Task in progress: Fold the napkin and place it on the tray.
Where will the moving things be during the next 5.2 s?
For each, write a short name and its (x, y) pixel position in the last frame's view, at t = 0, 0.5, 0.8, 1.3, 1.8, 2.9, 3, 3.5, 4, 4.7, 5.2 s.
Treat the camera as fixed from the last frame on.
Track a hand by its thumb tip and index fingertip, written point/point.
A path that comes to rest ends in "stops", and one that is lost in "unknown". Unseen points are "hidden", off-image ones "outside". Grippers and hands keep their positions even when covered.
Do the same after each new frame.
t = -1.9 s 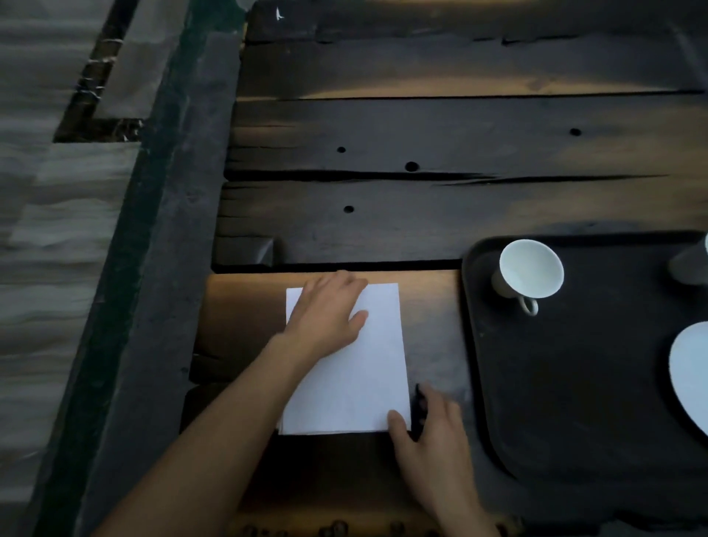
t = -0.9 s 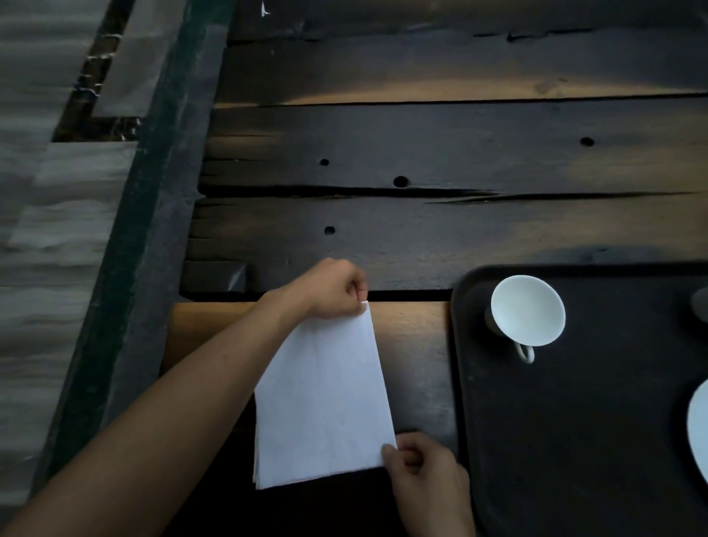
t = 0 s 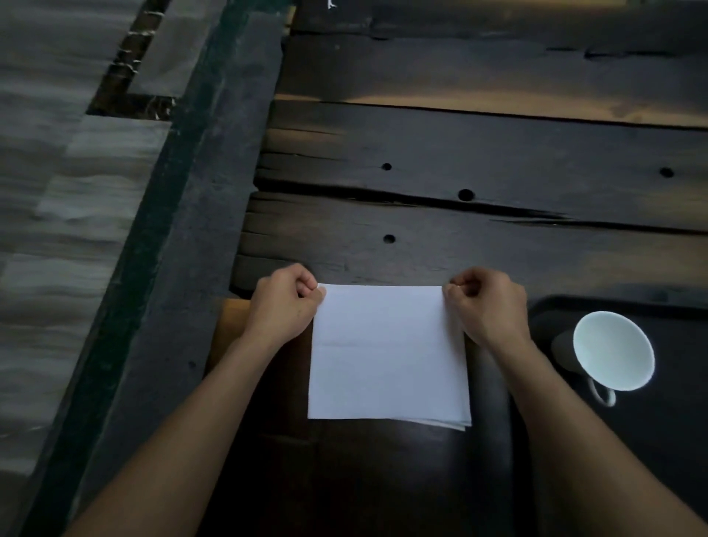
left hand: (321, 285)/(315, 290) (328, 275)/(323, 260) (365, 364)/(358, 320) (357, 332)/(349, 280) (336, 275)/(337, 276) (312, 388)/(321, 375) (307, 388)/(321, 373) (319, 388)/(324, 360) (357, 365)/(355, 318) (316, 344)/(293, 308) (315, 331)/(317, 337)
right hand: (451, 286)/(450, 290) (440, 288)/(452, 267) (389, 366)/(398, 323) (409, 343)/(426, 295) (445, 287)/(439, 282) (447, 407)/(440, 388) (444, 406)/(441, 388) (420, 420)/(439, 369) (378, 360)/(402, 316) (441, 361)/(492, 336) (442, 353)/(443, 357)

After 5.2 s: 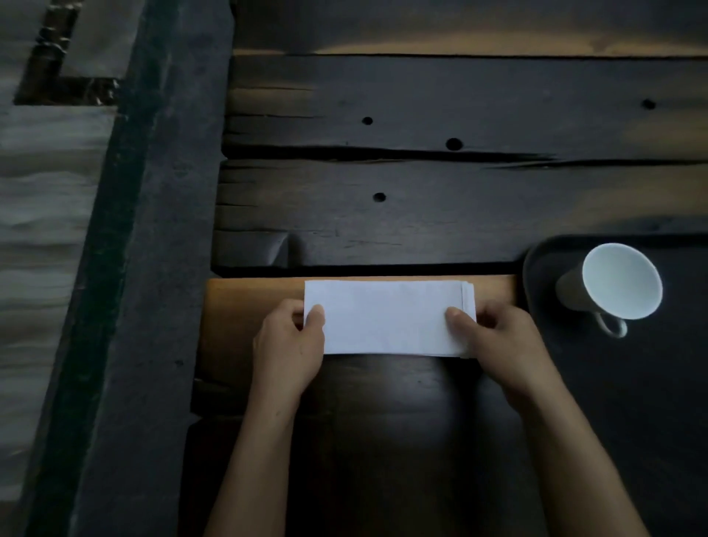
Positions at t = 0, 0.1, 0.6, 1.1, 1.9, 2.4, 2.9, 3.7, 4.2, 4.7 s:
white napkin: (389, 318) (388, 310) (422, 302) outside outside (705, 454) (669, 426) stops
left hand: (314, 301)/(317, 308) (306, 293)/(314, 303) (261, 277)/(282, 276) (422, 384)/(424, 324) outside (626, 479)/(595, 447) (593, 445)/(576, 429) (638, 441)/(623, 381) (644, 458)/(618, 392) (639, 459)/(617, 395)
right hand: (450, 307)/(450, 312) (455, 308)/(452, 310) (578, 309)/(552, 298) outside outside outside outside outside outside/(699, 393) outside/(696, 394)

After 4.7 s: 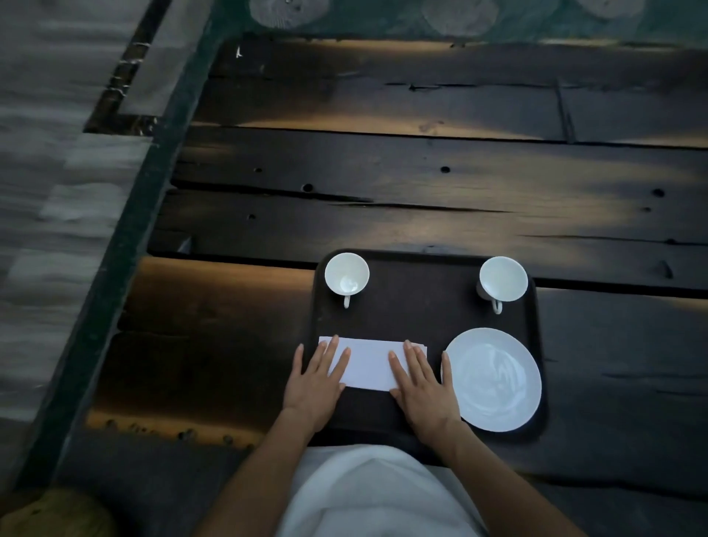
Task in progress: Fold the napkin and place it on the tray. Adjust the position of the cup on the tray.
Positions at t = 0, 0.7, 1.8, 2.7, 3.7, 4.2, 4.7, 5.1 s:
white cup: (346, 276) (346, 276) (346, 276) (358, 276) (399, 278) (405, 279) stops
left hand: (344, 379)/(345, 343) (319, 399)/(333, 359) (314, 299)/(317, 283) (338, 285)/(340, 270) (380, 285)/(380, 270) (388, 288)/(386, 272) (387, 287)/(385, 272) (380, 284)/(375, 269)
right hand: (392, 385)/(394, 349) (397, 413)/(404, 371) (364, 325)/(382, 287) (357, 301)/(371, 262) (398, 306)/(413, 263) (403, 308)/(424, 262) (403, 308)/(426, 261) (407, 317)/(438, 265)

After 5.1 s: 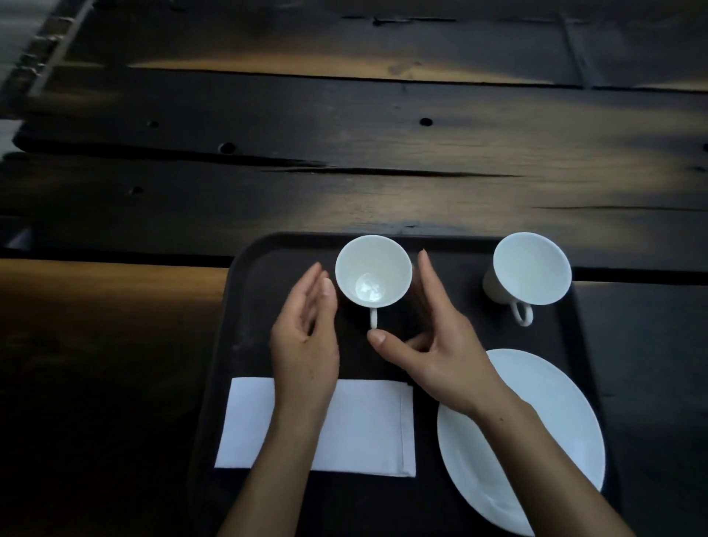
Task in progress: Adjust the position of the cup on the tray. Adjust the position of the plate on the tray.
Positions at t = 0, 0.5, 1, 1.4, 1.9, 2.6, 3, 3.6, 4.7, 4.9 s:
white cup: (530, 272) (530, 272) (529, 271) (512, 273) (484, 273) (463, 279) stops
left hand: (326, 283)/(319, 259) (480, 277)/(482, 245) (523, 296)/(520, 253) (514, 309)/(496, 257) (479, 310)/(477, 265) (448, 315)/(447, 274) (442, 315)/(437, 275) (447, 321)/(422, 281) (294, 449)/(277, 382) (295, 448)/(275, 379)
right hand: (377, 340)/(426, 248) (551, 288)/(599, 211) (525, 313)/(551, 245) (502, 316)/(524, 256) (472, 317)/(498, 250) (450, 323)/(477, 256) (448, 322)/(472, 256) (446, 325)/(492, 246) (311, 430)/(340, 370) (329, 428)/(357, 372)

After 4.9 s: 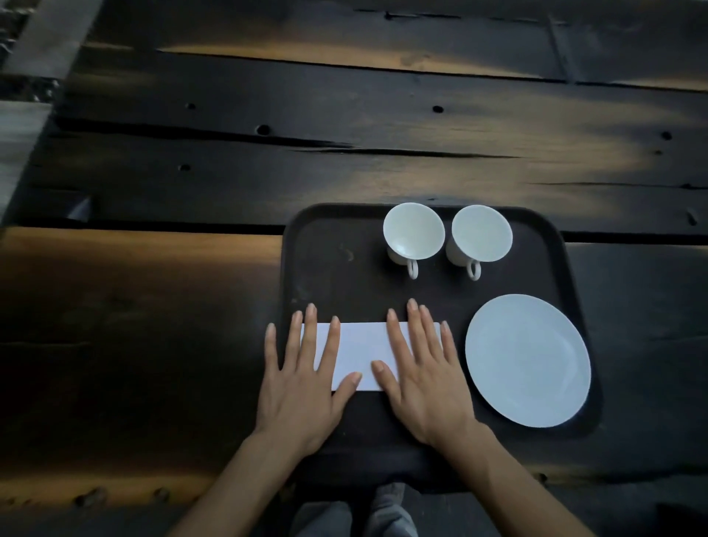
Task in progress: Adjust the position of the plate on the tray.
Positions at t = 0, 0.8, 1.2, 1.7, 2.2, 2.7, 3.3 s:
left hand: (354, 375)/(329, 326) (309, 321)/(314, 320) (314, 317)/(320, 308) (310, 390)/(307, 388) (288, 395)/(297, 385) (404, 385)/(393, 374) (470, 348)/(464, 361)
right hand: (379, 359)/(396, 317) (433, 328)/(434, 317) (437, 327)/(439, 320) (445, 386)/(453, 373) (471, 381)/(454, 378) (508, 385)/(505, 357) (581, 344)/(577, 343)

